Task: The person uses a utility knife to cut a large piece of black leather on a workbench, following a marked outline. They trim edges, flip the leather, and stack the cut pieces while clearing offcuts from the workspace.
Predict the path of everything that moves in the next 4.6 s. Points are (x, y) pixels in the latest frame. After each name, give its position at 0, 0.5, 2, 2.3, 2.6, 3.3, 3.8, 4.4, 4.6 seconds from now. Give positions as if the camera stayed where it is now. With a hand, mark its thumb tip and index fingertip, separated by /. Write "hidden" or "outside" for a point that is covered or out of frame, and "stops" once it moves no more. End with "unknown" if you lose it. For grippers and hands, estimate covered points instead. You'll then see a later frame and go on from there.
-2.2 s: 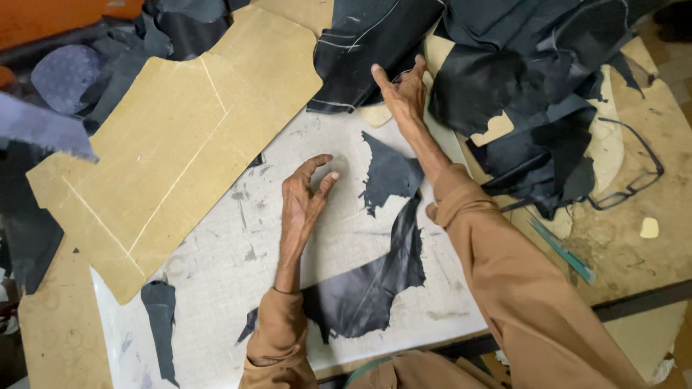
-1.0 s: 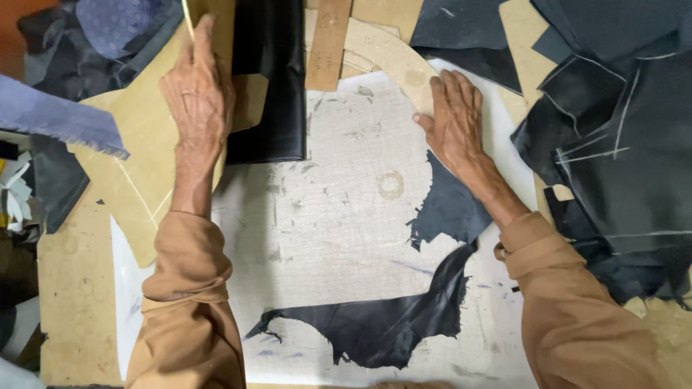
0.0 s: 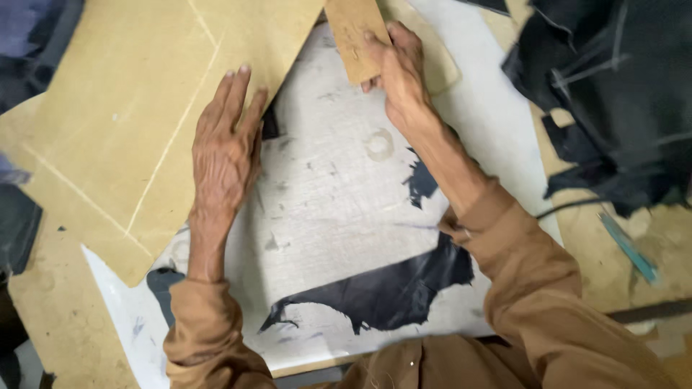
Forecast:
large cardboard garment pattern: (151, 108) (123, 207) stops
small rectangular cardboard template: (359, 38) (678, 242) (393, 294) (390, 296) (392, 302) stops
teal utility knife: (629, 247) (629, 247) (611, 223) (500, 250) (466, 265) (454, 240) (464, 278) (359, 286) (366, 287)
long ragged black leather scrap: (384, 292) (410, 283) (406, 339) stops
left hand: (251, 129)/(265, 88) (443, 325)/(400, 260) (357, 307)/(342, 281) (353, 305)/(337, 279) (348, 304)/(342, 279) (420, 298)/(429, 268) (413, 279)/(432, 254) (378, 268)/(437, 255) (402, 256)/(443, 252)
right hand: (359, 25)/(357, 31) (647, 278)/(669, 258) (613, 227)/(625, 235) (505, 267)/(509, 251) (448, 273)/(452, 252) (456, 255)/(458, 238) (466, 301)/(465, 278) (350, 291)/(351, 280) (355, 284)/(358, 284)

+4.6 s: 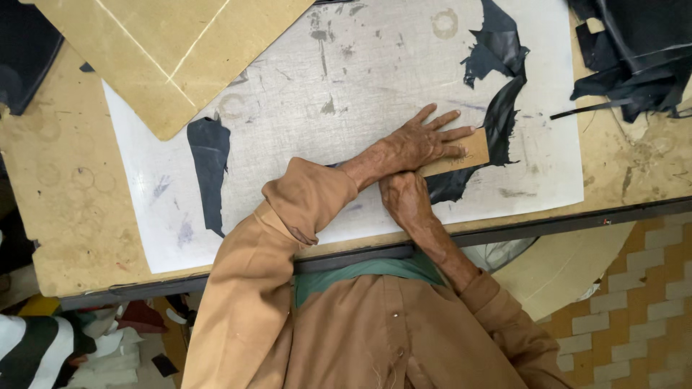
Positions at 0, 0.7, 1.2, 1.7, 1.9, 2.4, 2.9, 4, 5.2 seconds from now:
small rectangular cardboard template: (446, 156) (446, 156) (446, 156) (434, 214) (277, 138) (514, 178) (519, 272) (589, 178) (623, 148)
teal utility knife: (398, 181) (417, 190) (520, 161) (486, 171) (535, 197) outside outside outside (613, 163)
long ragged black leather scrap: (452, 184) (452, 184) (452, 184) (452, 184) (452, 184) (525, 241) hidden hidden hidden
rectangular black leather cutout: hidden hidden hidden (423, 163) (434, 156) (691, 226) outside (615, 134) (615, 134)
narrow tapered grey leather scrap: (210, 168) (210, 168) (210, 168) (210, 168) (210, 168) (210, 168) (210, 168) (210, 168) (275, 213)
left hand: (428, 161)/(468, 157) (433, 167)/(455, 160) (419, 168)/(448, 161) (381, 207)/(394, 206) (270, 167)/(270, 156) (443, 186)/(470, 173) (459, 223)/(488, 232) (589, 173)/(576, 160) (243, 229)/(250, 213)
right hand: (384, 179)/(387, 181) (417, 196)/(388, 183) (523, 173)/(497, 159) (493, 177)/(472, 150) (504, 164)/(488, 147) (684, 256)/outside (686, 332)/(682, 336) (688, 208)/outside (523, 158)/(533, 143)

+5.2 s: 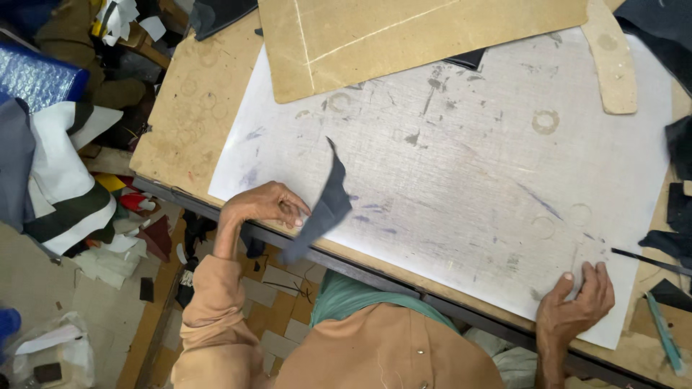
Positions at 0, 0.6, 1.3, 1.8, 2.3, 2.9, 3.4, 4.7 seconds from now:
large cardboard garment pattern: (389, 38) (356, 28) (417, 150) (572, 251) (522, 244) (288, 73) (286, 59) (286, 59)
narrow tapered grey leather scrap: (324, 207) (333, 242) (333, 242) (333, 242) (333, 242) hidden hidden hidden
left hand: (295, 204)/(307, 196) (274, 71)/(267, 72) (361, 315)/(377, 307) (388, 347)/(404, 326) (365, 274)/(360, 243) (186, 168)/(161, 150) (338, 178)/(320, 151) (381, 192)/(368, 173)
right hand: (568, 279)/(584, 270) (575, 281)/(588, 270) (460, 165)/(472, 143) (580, 383)/(642, 353) (565, 294)/(615, 260) (337, 205)/(338, 170) (492, 246)/(498, 222) unknown

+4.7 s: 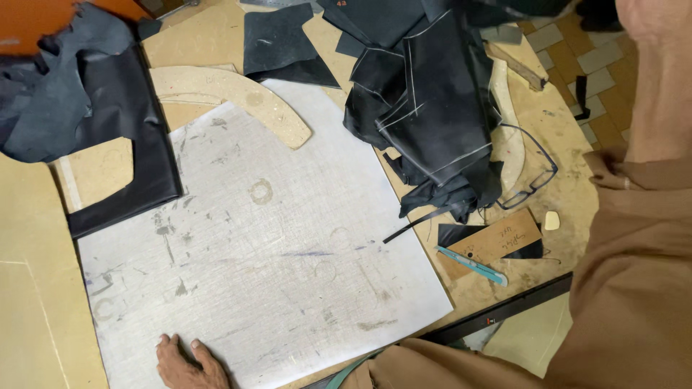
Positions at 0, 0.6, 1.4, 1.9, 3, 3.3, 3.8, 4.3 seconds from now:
folded leather scrap with chalk oval: hidden (328, 261) (261, 293) (171, 146) (187, 126) stops
long rectangular leather strip: hidden hidden hidden hidden (232, 88) (225, 221) (239, 250) (253, 237)
left hand: (202, 338)/(177, 334) (297, 286)/(300, 275) (238, 303)/(220, 291) (160, 181)/(151, 160) (150, 83)/(152, 90) (117, 320)/(101, 317) (215, 319)/(168, 314) (315, 238)/(274, 219)

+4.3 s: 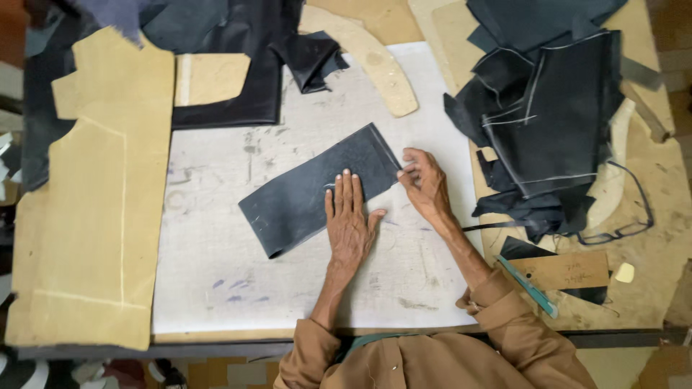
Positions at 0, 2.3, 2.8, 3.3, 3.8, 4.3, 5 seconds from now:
long rectangular leather strip: (321, 190) (319, 205) (235, 170) (224, 179) stops
grey leather panel with red sticker: (535, 22) hidden hidden (320, 251) (332, 244) (338, 247) (444, 216)
plain grey leather sleeve panel: hidden hidden hidden (376, 303) (370, 306) (369, 308) (345, 242)
left hand: (385, 209)/(353, 178) (258, 232)/(230, 232) (201, 197)/(151, 191) (258, 273)/(280, 262) (285, 265)/(285, 253) (294, 263)/(294, 248) (287, 262)/(293, 254)

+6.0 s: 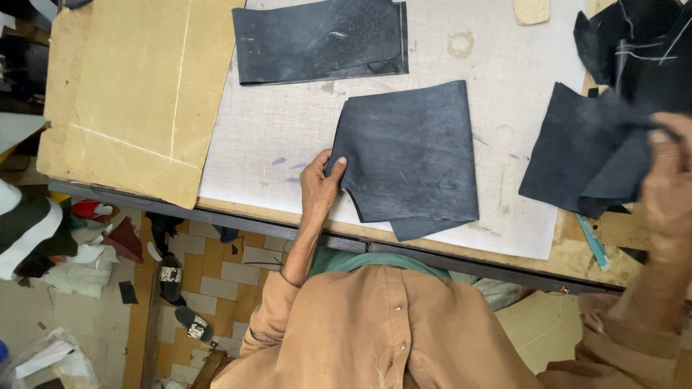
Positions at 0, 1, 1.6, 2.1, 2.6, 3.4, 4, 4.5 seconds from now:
chalk-outlined black leather panel: (657, 54) (657, 54) (657, 54) outside (658, 94) (449, 181) (357, 105) (350, 163)
grey leather panel with red sticker: (572, 156) (549, 170) stops
plain grey leather sleeve panel: (409, 157) (358, 160) (475, 19) (456, 12) stops
left hand: (345, 160)/(346, 156) (326, 156)/(325, 122) outside (479, 130)/(485, 76) (512, 130)/(522, 86) (322, 182)/(302, 175) (131, 80)/(143, 79) (207, 177)/(210, 170)

